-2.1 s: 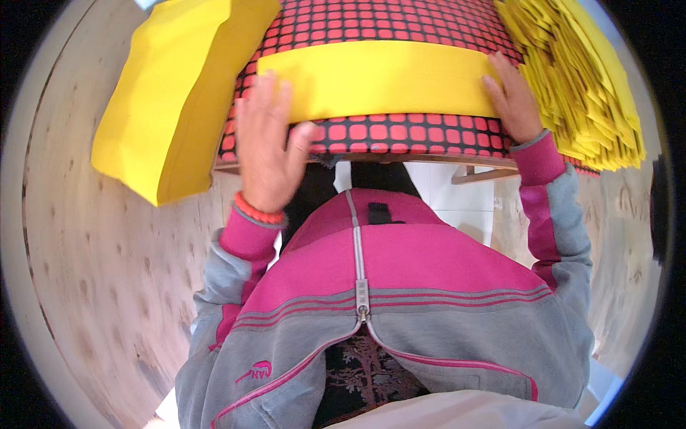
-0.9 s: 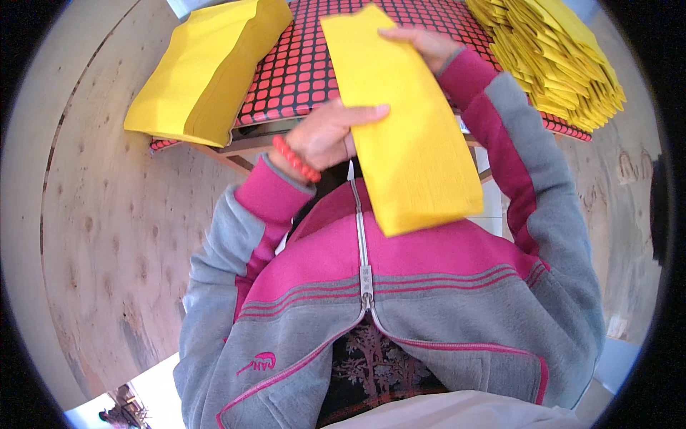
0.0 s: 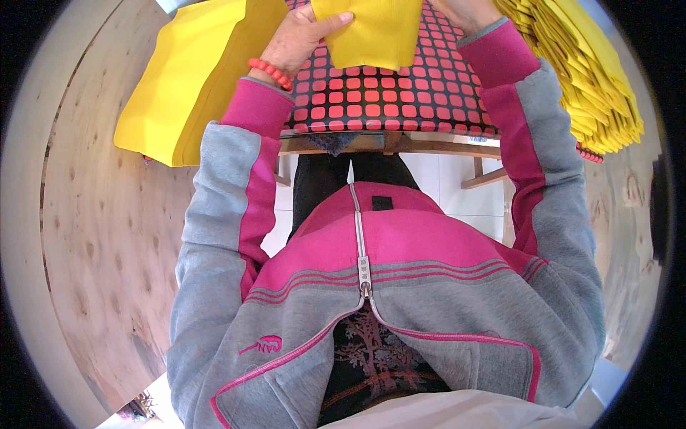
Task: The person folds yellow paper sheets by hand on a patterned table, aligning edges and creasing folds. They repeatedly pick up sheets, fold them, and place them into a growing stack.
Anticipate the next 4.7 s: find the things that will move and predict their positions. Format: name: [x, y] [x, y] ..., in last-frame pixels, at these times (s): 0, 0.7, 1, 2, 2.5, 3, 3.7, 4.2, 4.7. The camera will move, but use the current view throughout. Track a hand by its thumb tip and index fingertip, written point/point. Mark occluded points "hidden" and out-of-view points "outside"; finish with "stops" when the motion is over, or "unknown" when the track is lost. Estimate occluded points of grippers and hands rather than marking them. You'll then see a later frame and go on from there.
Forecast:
folded yellow paper sheet: [370, 21] [369, 59] [370, 64] [375, 62] [372, 87] [373, 91] [365, 80] [365, 74] [373, 60]
left hand: [346, 21]/[353, 18] [338, 79]/[339, 80] [324, 84]/[310, 66] [374, 127]/[371, 77] [339, 48]/[347, 33] [368, 115]/[373, 72] [370, 140]/[393, 111] [335, 181]/[344, 165] [318, 118]/[353, 138]
right hand: outside [410, 37]/[396, 45] [434, 51]/[429, 54] [362, 22]/[348, 9] [365, 5]/outside [361, 2]/outside [357, 4]/outside outside [462, 86]/[433, 97]

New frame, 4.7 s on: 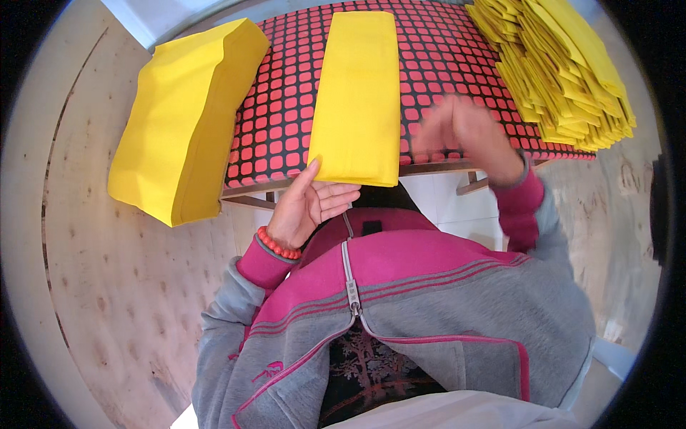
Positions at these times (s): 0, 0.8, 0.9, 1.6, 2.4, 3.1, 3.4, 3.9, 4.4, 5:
folded yellow paper sheet: [359, 91] [393, 106] [394, 106] [455, 106] [552, 135] outside [457, 57] [403, 95] [395, 117] [411, 125]
left hand: [310, 160]/[346, 173] [396, 187]/[409, 211] [397, 189]/[410, 214] [385, 152]/[413, 165] [344, 20]/[395, 35] outside [243, 42]/[264, 30] [239, 80]/[279, 73] [280, 83]/[313, 81] [375, 117]/[372, 94]
right hand: [453, 120]/[424, 133] [407, 172]/[401, 157] [410, 170]/[405, 153] [511, 179]/[507, 164] [627, 198]/[620, 154] unknown

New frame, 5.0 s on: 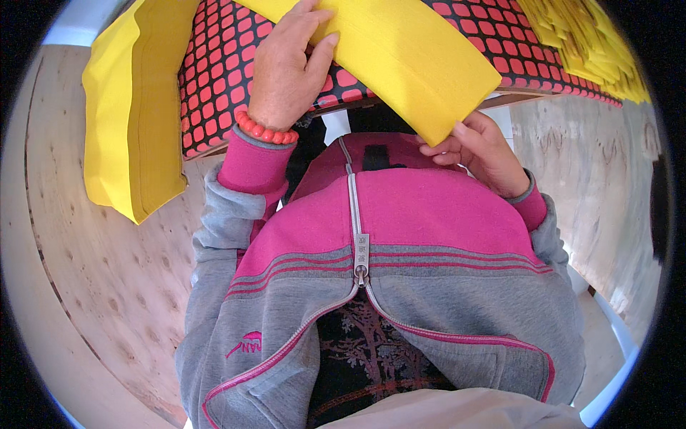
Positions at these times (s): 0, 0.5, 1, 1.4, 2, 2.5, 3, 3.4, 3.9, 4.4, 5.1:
folded yellow paper sheet: [386, 43] [378, 44] [382, 11] [373, 6] outside outside outside outside outside outside [377, 24]
left hand: [334, 40]/[327, 12] [352, 109]/[365, 64] [419, 91]/[423, 39] [425, 88]/[425, 34] [385, 49]/outside [380, 68]/[367, 10] [305, 46]/[280, 1] [291, 43]/[267, 2] [418, 75]/[413, 11] [267, 48]/[242, 17] [405, 87]/[435, 105]
right hand: [461, 115]/[432, 116] [441, 119]/[417, 118] [513, 75]/[508, 67] [466, 103]/[463, 78] [512, 61]/[511, 21] [387, 59]/[389, 9] [375, 86]/[391, 26] [441, 77]/[477, 26] [436, 68]/[451, 23] [475, 68]/[492, 29] [490, 53]/[499, 36]

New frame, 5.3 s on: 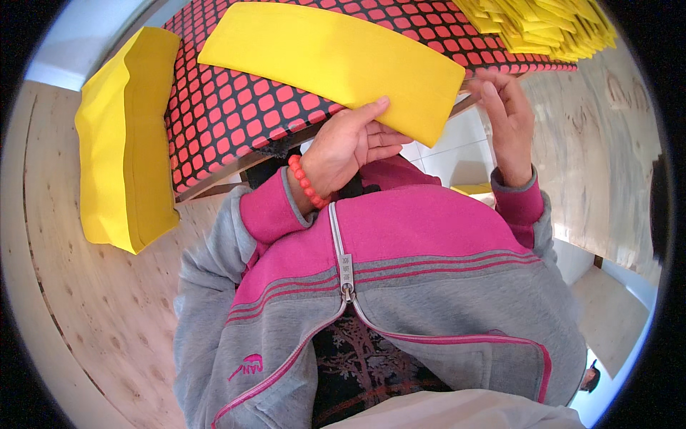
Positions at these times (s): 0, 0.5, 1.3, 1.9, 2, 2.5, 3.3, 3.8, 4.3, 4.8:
folded yellow paper sheet: [338, 59] [356, 64] [429, 115] hidden hidden hidden hidden hidden hidden hidden
left hand: [380, 97]/[400, 107] [401, 105]/[413, 118] [302, 130]/[314, 123] unknown
right hand: [473, 86]/[469, 77] [445, 114]/[436, 104] [524, 155]/[523, 130] unknown

